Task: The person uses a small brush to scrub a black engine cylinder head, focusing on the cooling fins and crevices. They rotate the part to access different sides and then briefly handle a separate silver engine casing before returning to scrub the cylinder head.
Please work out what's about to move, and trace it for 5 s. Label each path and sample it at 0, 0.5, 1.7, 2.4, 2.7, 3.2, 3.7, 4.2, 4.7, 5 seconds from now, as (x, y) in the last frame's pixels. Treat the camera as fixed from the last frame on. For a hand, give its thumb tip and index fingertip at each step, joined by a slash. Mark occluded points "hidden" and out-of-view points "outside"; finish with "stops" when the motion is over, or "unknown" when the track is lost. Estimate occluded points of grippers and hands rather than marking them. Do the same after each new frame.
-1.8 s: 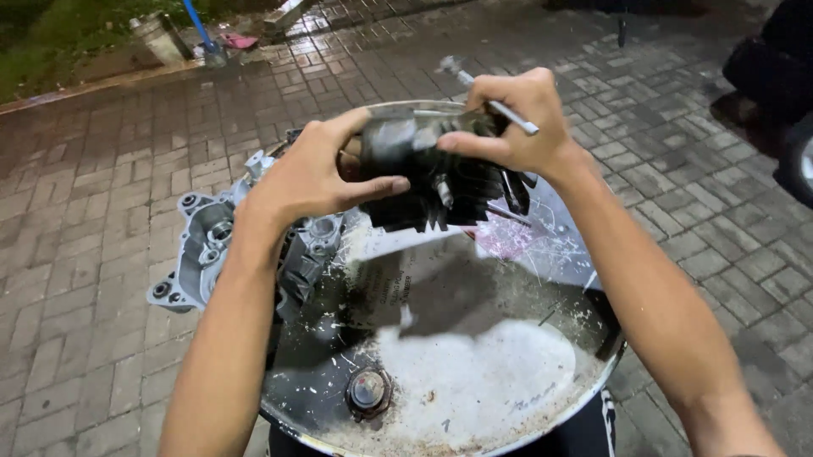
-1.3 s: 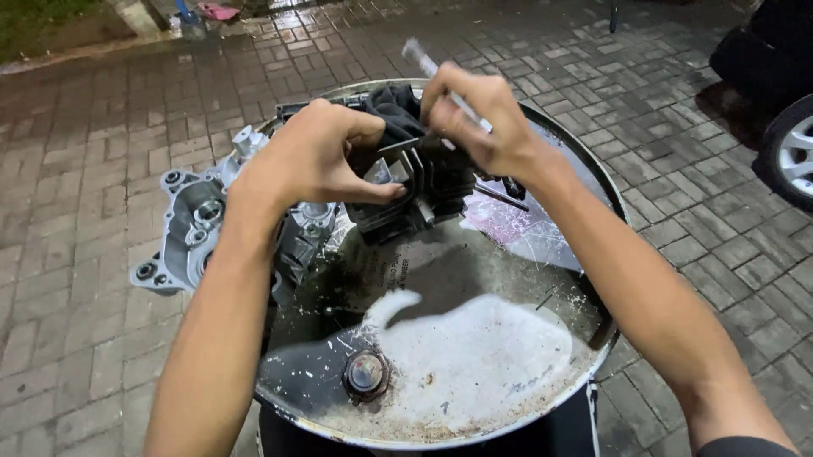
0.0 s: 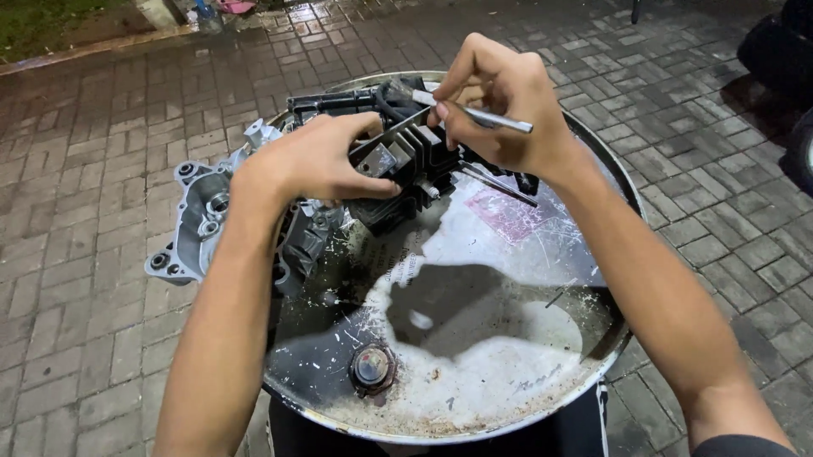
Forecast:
black finned engine cylinder head: (401, 170) (406, 161) (413, 156) (411, 152) (409, 154) (405, 155) (405, 159) (401, 163) stops
small silver-handled brush: (467, 110) (490, 119) (477, 125) (492, 99) (492, 103) (472, 137) (485, 115) (450, 173) (461, 166) (461, 163)
left hand: (400, 190)/(381, 116) (421, 200)/(384, 120) (414, 200)/(402, 139) (407, 199)/(400, 126) (407, 200)/(408, 133) (406, 200)/(406, 149) (407, 203)/(388, 161) (390, 219)/(387, 158) (390, 225)/(392, 158) (384, 237)/(408, 149)
right hand: (438, 101)/(449, 97) (450, 121)/(481, 119) (449, 134)/(474, 133) (471, 100)/(479, 110) (471, 106)/(482, 114) (448, 144)/(461, 149) (458, 110)/(471, 113) (406, 188)/(422, 187) (416, 180)/(433, 177) (413, 168)/(438, 165)

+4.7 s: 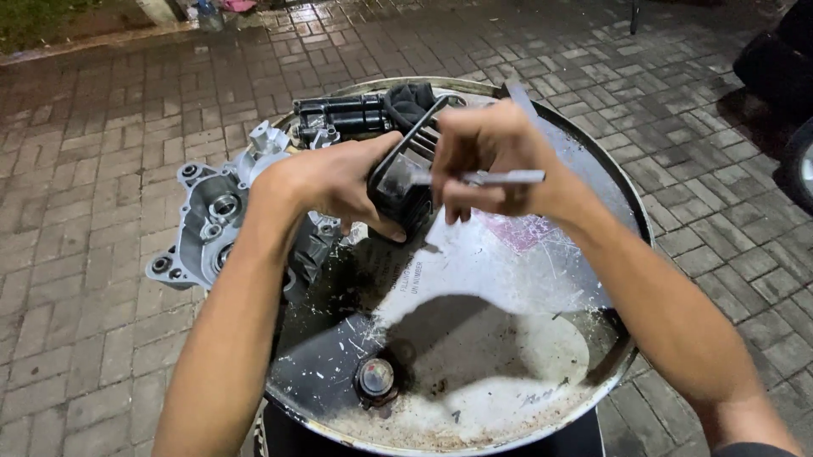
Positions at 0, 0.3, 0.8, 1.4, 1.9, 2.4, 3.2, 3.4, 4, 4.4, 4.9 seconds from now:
small silver-handled brush: (475, 178) (476, 175) (471, 185) (484, 167) (476, 184) (483, 187) (480, 184) (480, 185) (477, 181) (466, 205) (471, 198)
left hand: (399, 234)/(402, 165) (393, 246)/(418, 157) (398, 250)/(399, 173) (397, 247)/(401, 171) (403, 247)/(400, 176) (412, 245)/(397, 176) (415, 247)/(401, 175) (411, 245)/(397, 176) stops
right hand: (429, 190)/(446, 189) (428, 178)/(452, 176) (429, 198)/(447, 196) (445, 171)/(464, 169) (429, 197)/(450, 190) (414, 189)/(428, 186) (417, 172)/(446, 174) (413, 178)/(439, 173) (413, 170)/(447, 174) (394, 203)/(425, 204) (405, 188)/(435, 189)

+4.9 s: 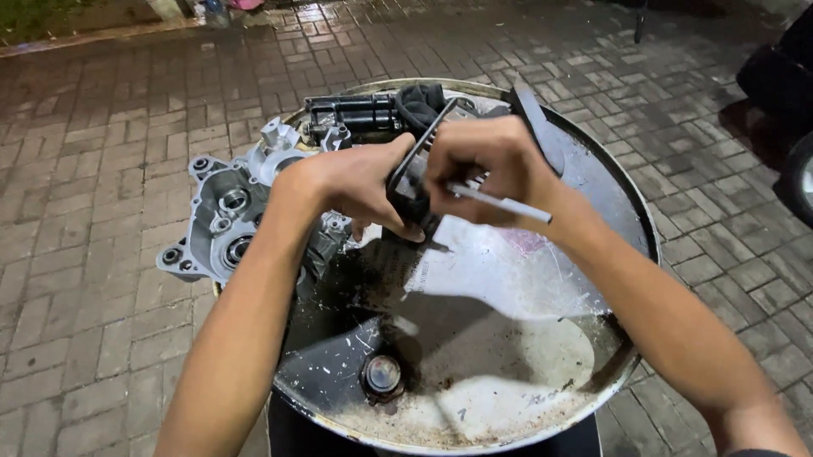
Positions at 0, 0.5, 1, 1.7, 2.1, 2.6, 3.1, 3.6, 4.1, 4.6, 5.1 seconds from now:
small silver-handled brush: (484, 198) (499, 186) (515, 180) (512, 190) (510, 198) (511, 190) (516, 181) (512, 189) (510, 194) (506, 203) (498, 206)
right hand: (419, 188)/(449, 189) (431, 175)/(464, 179) (437, 179)/(471, 181) (433, 203)/(464, 201) (436, 201)/(462, 203) (435, 191)/(465, 191) (455, 176)/(469, 185) (448, 186)/(461, 193) (444, 193)/(455, 204) (426, 207)/(456, 208) (420, 199)/(452, 203)

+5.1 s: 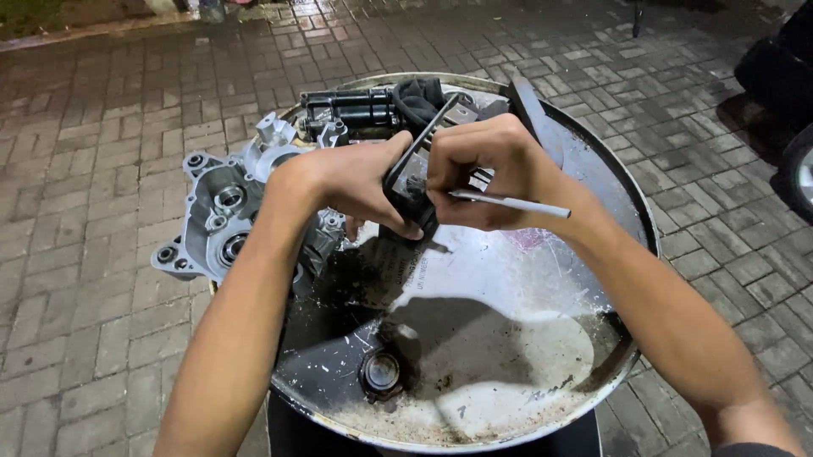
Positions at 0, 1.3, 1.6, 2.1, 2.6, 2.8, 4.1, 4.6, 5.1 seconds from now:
small silver-handled brush: (497, 201) (490, 193) (486, 205) (492, 188) (473, 219) (476, 217) (477, 213) (496, 170) (486, 196)
left hand: (419, 244)/(403, 174) (402, 245)/(405, 171) (395, 242)/(408, 164) (391, 244)/(414, 158) (393, 245)/(413, 156) (397, 245)/(413, 163) (401, 245)/(414, 164) (395, 245)/(421, 162) (397, 246)/(417, 156)
right hand: (418, 193)/(450, 198) (421, 179)/(452, 180) (418, 196)/(448, 197) (422, 170)/(455, 176) (407, 197)/(431, 202) (414, 193)/(439, 189) (414, 190)/(435, 197) (427, 156)/(444, 155) (416, 177)/(427, 184)

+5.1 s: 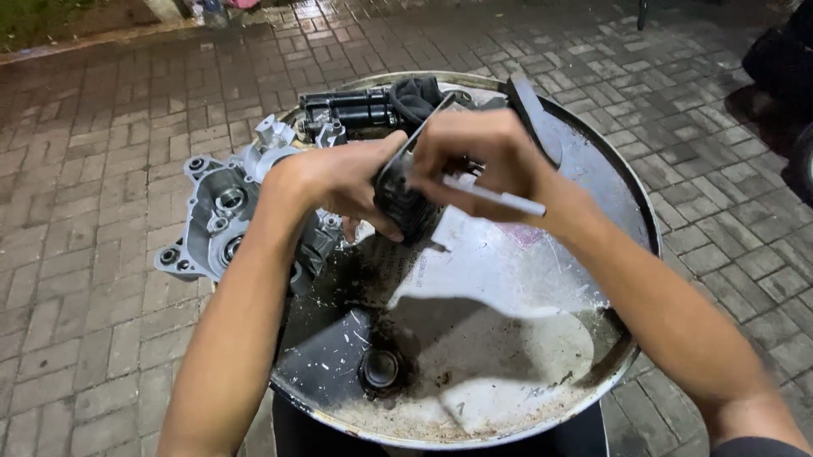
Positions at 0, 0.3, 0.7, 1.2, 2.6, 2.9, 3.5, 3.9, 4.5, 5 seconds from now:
small silver-handled brush: (479, 192) (479, 174) (487, 157) (490, 159) (514, 144) (500, 126) (491, 128) (491, 143) (496, 150) (488, 158)
left hand: (394, 244)/(413, 154) (398, 243)/(408, 169) (404, 240)/(412, 166) (409, 243)/(414, 161) (417, 228)/(402, 177) (420, 229)/(406, 176) (424, 231)/(399, 180) (420, 230)/(413, 177) (421, 232)/(415, 178) (425, 231)/(422, 165)
right hand: (409, 175)/(421, 181) (419, 161)/(449, 160) (425, 141)/(460, 144) (433, 140)/(465, 144) (447, 123)/(455, 119) (432, 113)/(462, 114) (449, 112)/(462, 103) (439, 140)/(458, 138) (443, 153)/(455, 152) (438, 150)/(454, 148)

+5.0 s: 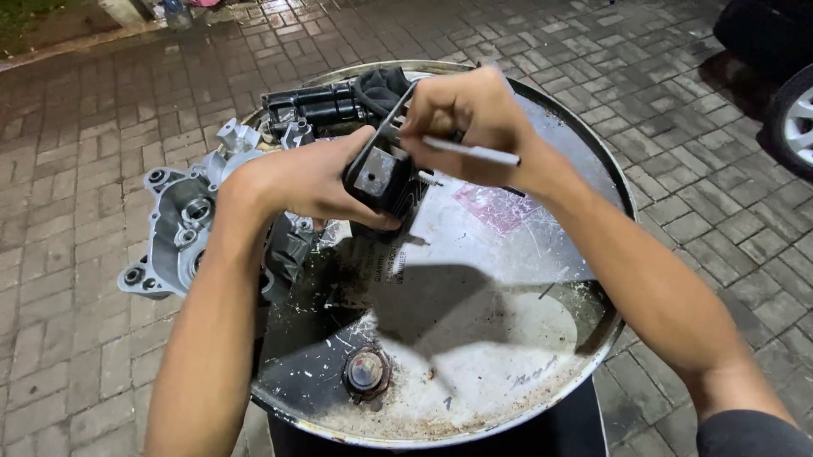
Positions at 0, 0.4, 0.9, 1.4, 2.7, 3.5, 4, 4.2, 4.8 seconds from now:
small silver-handled brush: (455, 149) (461, 142) (461, 154) (460, 150) (477, 134) (478, 135) (471, 145) stops
left hand: (397, 229)/(390, 159) (392, 229)/(386, 173) (391, 230)/(387, 172) (394, 230)/(379, 176) (395, 229)/(379, 174) (394, 229)/(373, 179) (396, 230)/(376, 177) (394, 230)/(382, 177) (393, 230)/(386, 167)
right hand: (403, 143)/(419, 141) (393, 153)/(417, 149) (405, 158)/(416, 156) (402, 151)/(416, 149) (425, 138)/(450, 141) (429, 141)/(455, 138) (425, 148)/(438, 147) (411, 135)/(438, 140) (422, 150)/(432, 149)

